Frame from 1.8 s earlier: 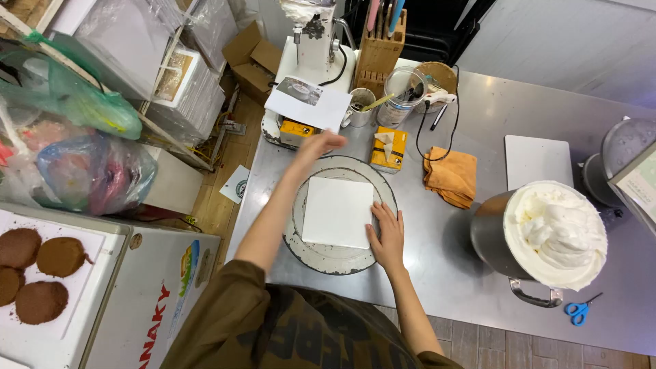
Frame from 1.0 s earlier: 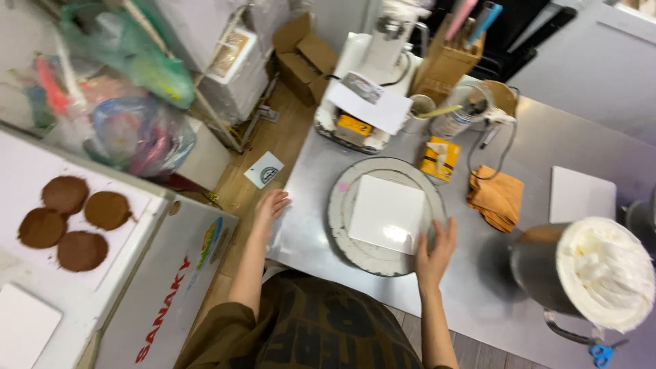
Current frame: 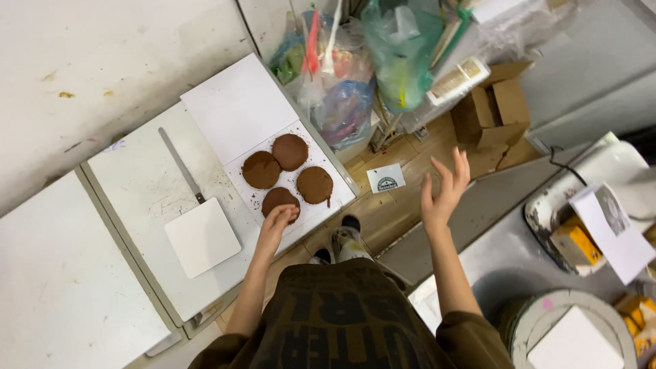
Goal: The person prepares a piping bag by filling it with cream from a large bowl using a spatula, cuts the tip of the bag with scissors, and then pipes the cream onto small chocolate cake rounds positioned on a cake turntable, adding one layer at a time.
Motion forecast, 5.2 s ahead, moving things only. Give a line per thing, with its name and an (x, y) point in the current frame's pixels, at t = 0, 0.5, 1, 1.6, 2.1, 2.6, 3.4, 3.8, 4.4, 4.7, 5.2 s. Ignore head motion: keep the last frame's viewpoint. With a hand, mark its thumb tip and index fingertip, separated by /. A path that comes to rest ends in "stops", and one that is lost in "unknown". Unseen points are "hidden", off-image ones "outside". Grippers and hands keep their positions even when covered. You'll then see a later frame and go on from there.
clear plastic piping bag: hidden hidden hidden hidden hidden (439, 161) (451, 133) (419, 148) (398, 162) (384, 147) (438, 204)
green plastic bag of supplies: (400, 56) (445, 140) (452, 164) (446, 159) (443, 162) (429, 144) outside stops
left hand: (287, 210)/(295, 207) (274, 198)/(279, 196) (294, 192)/(298, 191) (313, 200)/(316, 199) (315, 202)/(317, 200) (319, 202)/(321, 196) (337, 196)/(340, 189) (412, 160)/(417, 131) (390, 181)/(389, 164) (380, 141)/(360, 142) (402, 223)/(420, 192)
right hand: (428, 174)/(433, 161) (446, 137)/(449, 124) (481, 154)/(480, 149) (415, 181)/(436, 155) (417, 180)/(435, 192) (419, 182)/(427, 181) (456, 136)/(463, 135) (447, 156)/(463, 140) (431, 176)/(447, 162) (430, 191)/(446, 177) (403, 213)/(424, 192)

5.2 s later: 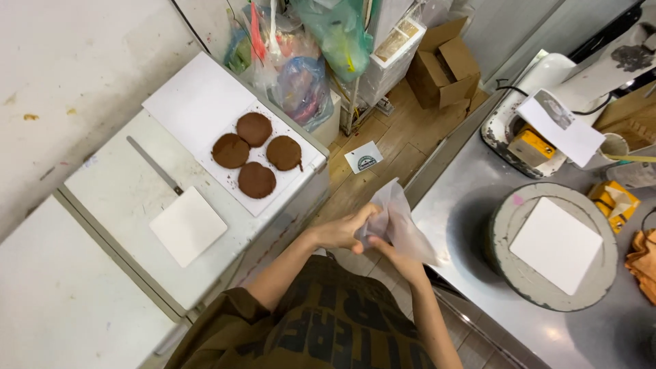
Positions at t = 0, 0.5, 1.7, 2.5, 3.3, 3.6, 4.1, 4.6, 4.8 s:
clear plastic piping bag: (398, 223) (406, 218) (444, 267) (364, 223) (364, 212) (362, 218) (357, 227) (351, 245) (351, 252)
green plastic bag of supplies: (336, 36) (336, 36) (336, 36) (301, 131) (282, 110) (290, 107) (292, 118) (302, 131) (304, 138)
left hand: (369, 254)/(377, 217) (357, 191)/(354, 182) (319, 172)/(328, 175) (337, 186)/(329, 173) (304, 157)/(309, 141) (307, 129)/(306, 131) (318, 152)/(314, 137) (319, 148)/(317, 146) (316, 133)/(315, 134)
right hand: (369, 242)/(382, 215) (443, 225)/(439, 228) (461, 236)/(453, 237) (331, 203)/(334, 173) (325, 185)/(322, 174) (325, 193)/(328, 182) (326, 200)/(325, 192) (333, 204)/(334, 196) (333, 205)/(337, 197)

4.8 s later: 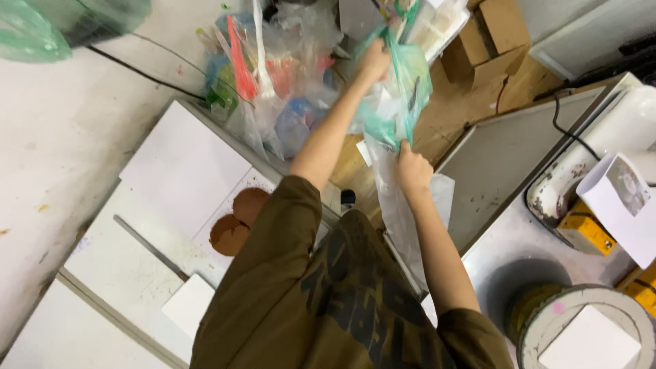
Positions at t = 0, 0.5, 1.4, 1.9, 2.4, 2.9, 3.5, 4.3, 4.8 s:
clear plastic piping bag: (410, 210) (406, 202) (372, 188) (417, 161) (639, 179) (610, 206) (546, 216) (596, 243) outside
green plastic bag of supplies: (393, 90) (380, 91) (391, 28) hidden hidden hidden hidden hidden hidden
left hand: (390, 48)/(387, 47) (371, 127)/(372, 81) (360, 100)/(357, 55) (411, 123)/(412, 117) (633, 239)/outside (556, 159)/(580, 136) (538, 165)/(536, 168) (597, 221)/(651, 205) (630, 168)/(642, 174)
right hand: (398, 153)/(404, 143) (389, 161)/(386, 140) (376, 157)/(389, 132) (468, 124)/(465, 148) (591, 216)/(582, 215) (621, 280)/(614, 274) (616, 257)/(558, 225) (561, 248)/(551, 255) outside

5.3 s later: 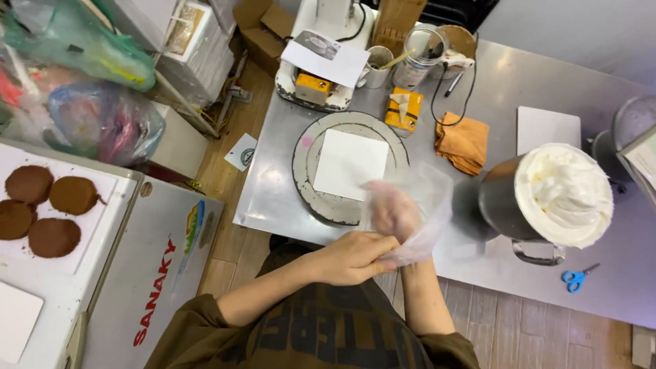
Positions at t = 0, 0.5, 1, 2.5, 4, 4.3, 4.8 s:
clear plastic piping bag: (410, 210) (373, 200) (411, 201) (358, 201) outside outside outside
large metal bowl of cream: (548, 197) (548, 197) (548, 197) (542, 181) hidden hidden hidden
left hand: (395, 266)/(392, 254) (350, 178)/(354, 179) (345, 190)/(353, 190) (378, 225)/(392, 203) outside outside outside
right hand: (391, 197)/(369, 188) (364, 218)/(358, 195) (441, 228)/(429, 212) (480, 204)/(506, 207) outside outside outside

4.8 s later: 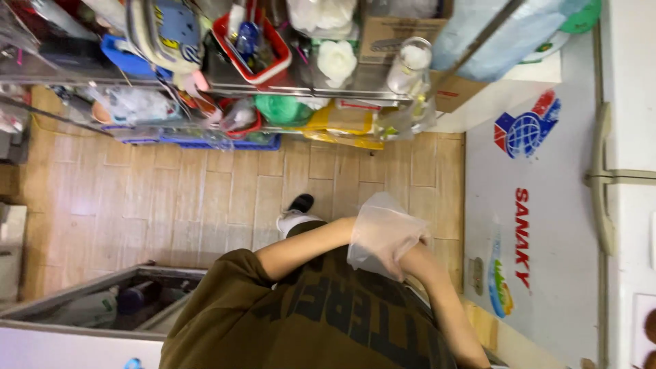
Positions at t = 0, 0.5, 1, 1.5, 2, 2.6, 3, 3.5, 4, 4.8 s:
clear plastic piping bag: (385, 238) (323, 189) (254, 179) (190, 174) (206, 188) (275, 200) (282, 207) (278, 204) (277, 210) (280, 212)
left hand: (399, 280)/(427, 247) (319, 225)/(354, 200) (250, 210)/(286, 193) (178, 198)/(210, 191) (179, 188)/(208, 183) (289, 111)/(294, 101) (278, 85)/(279, 83) (307, 103)/(310, 97) (334, 99)/(337, 97) (338, 97)/(340, 96)
right hand: (389, 253)/(384, 237) (334, 208)/(335, 204) (264, 195)/(277, 183) (226, 219)/(249, 213) (229, 213)/(236, 211) (283, 214)/(289, 212) (291, 221)/(296, 218) (287, 216)/(293, 214) (286, 223)/(292, 221) (291, 225)/(300, 224)

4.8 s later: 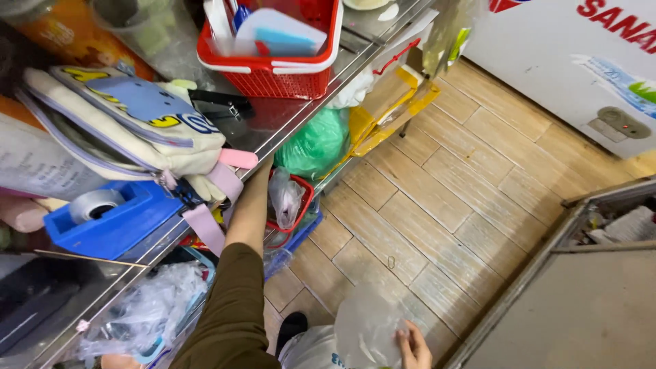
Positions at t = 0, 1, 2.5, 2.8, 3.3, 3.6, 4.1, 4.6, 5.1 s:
clear plastic piping bag: (369, 328) outside hidden hidden outside outside outside outside outside
left hand: (272, 157)/(271, 154) outside unknown
right hand: (399, 324)/(402, 311) outside outside outside unknown

